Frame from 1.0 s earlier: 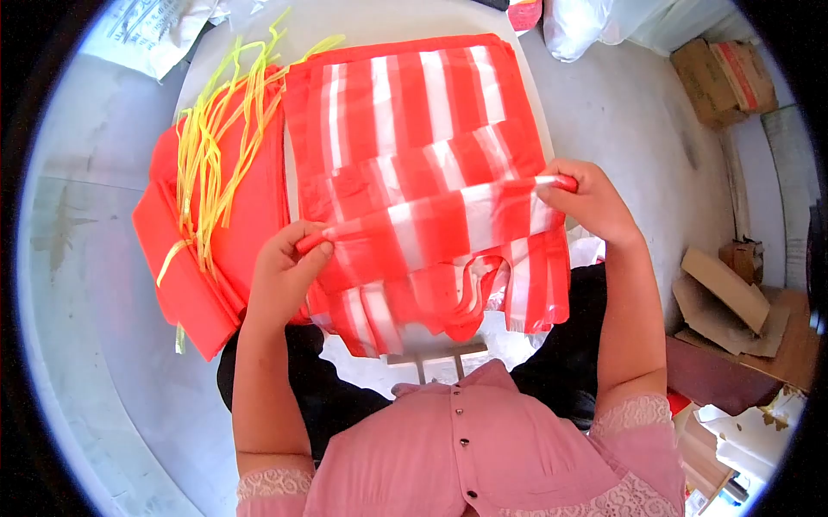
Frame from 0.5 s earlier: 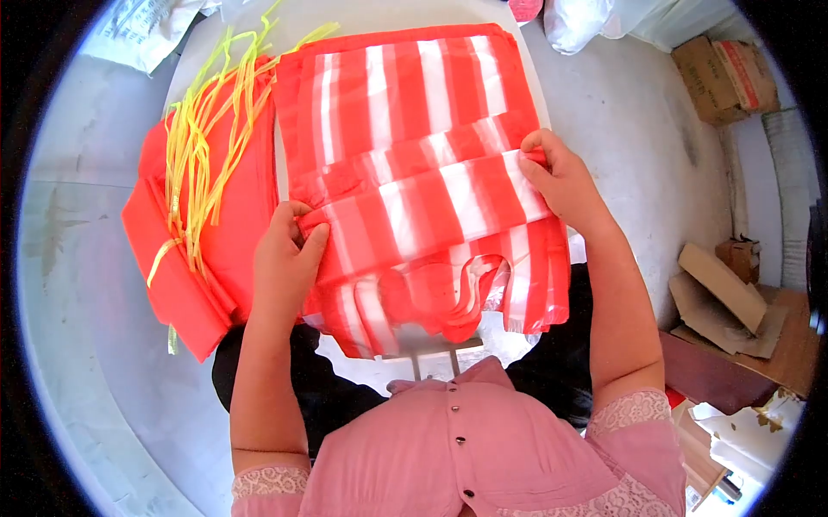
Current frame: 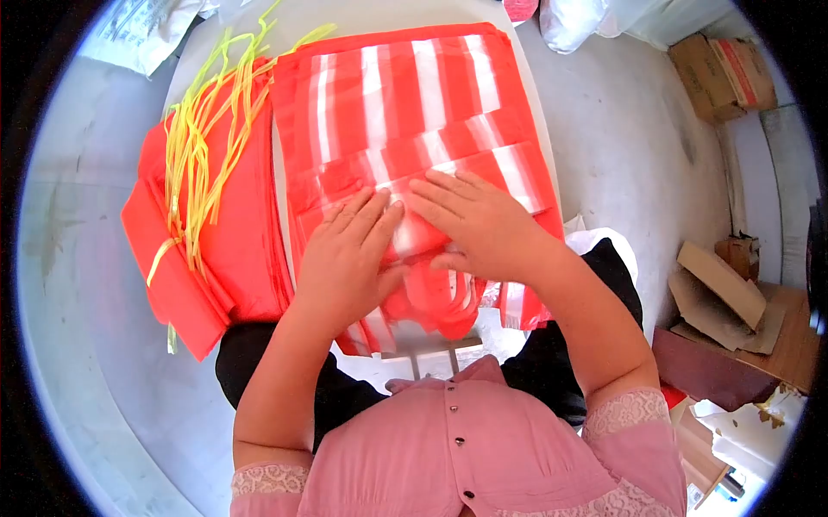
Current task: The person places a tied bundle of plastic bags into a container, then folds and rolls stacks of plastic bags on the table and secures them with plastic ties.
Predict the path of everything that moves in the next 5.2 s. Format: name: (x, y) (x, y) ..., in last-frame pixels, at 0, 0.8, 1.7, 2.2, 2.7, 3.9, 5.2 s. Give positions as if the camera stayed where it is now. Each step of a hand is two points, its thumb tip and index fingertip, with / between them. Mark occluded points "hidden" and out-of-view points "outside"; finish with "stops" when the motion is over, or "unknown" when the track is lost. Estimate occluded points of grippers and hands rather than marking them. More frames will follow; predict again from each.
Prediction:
folded stack of red and white striped plastic bags: (417, 200) (413, 196) (414, 198) (413, 173) (405, 160) (428, 188) (436, 186)
left hand: (396, 266)/(396, 204) (348, 275)/(351, 208) (294, 246)/(304, 226) (383, 218)/(388, 153) (343, 195)/(344, 160) (419, 275)/(429, 219) (259, 172)/(268, 165)
right hand: (441, 260)/(413, 202) (506, 217)/(462, 163) (522, 179)/(509, 158) (426, 203)/(402, 152) (478, 166)/(452, 138) (429, 190)/(441, 151) (431, 185)/(460, 124)

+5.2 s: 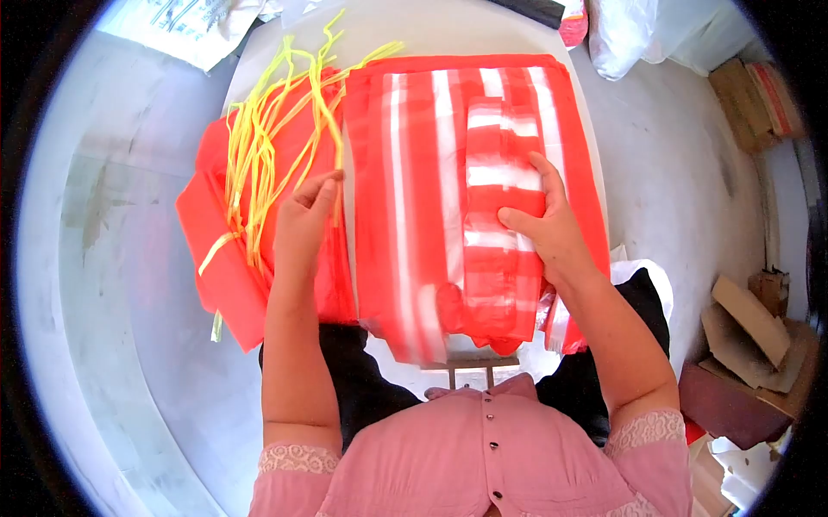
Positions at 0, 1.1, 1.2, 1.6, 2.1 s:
folded stack of red and white striped plastic bags: (502, 213) (492, 236) stops
yellow plastic tie: (334, 132) (412, 212) (421, 214) (443, 212) (459, 212)
left hand: (335, 182)/(341, 175) (478, 257)/(466, 196) (480, 256)/(470, 194) (474, 259)/(471, 203) (480, 261)/(472, 206)
right hand: (499, 212)/(526, 156) (539, 243)/(529, 198) (555, 239)/(546, 208) (582, 238)/(584, 235) (515, 254)/(499, 248)

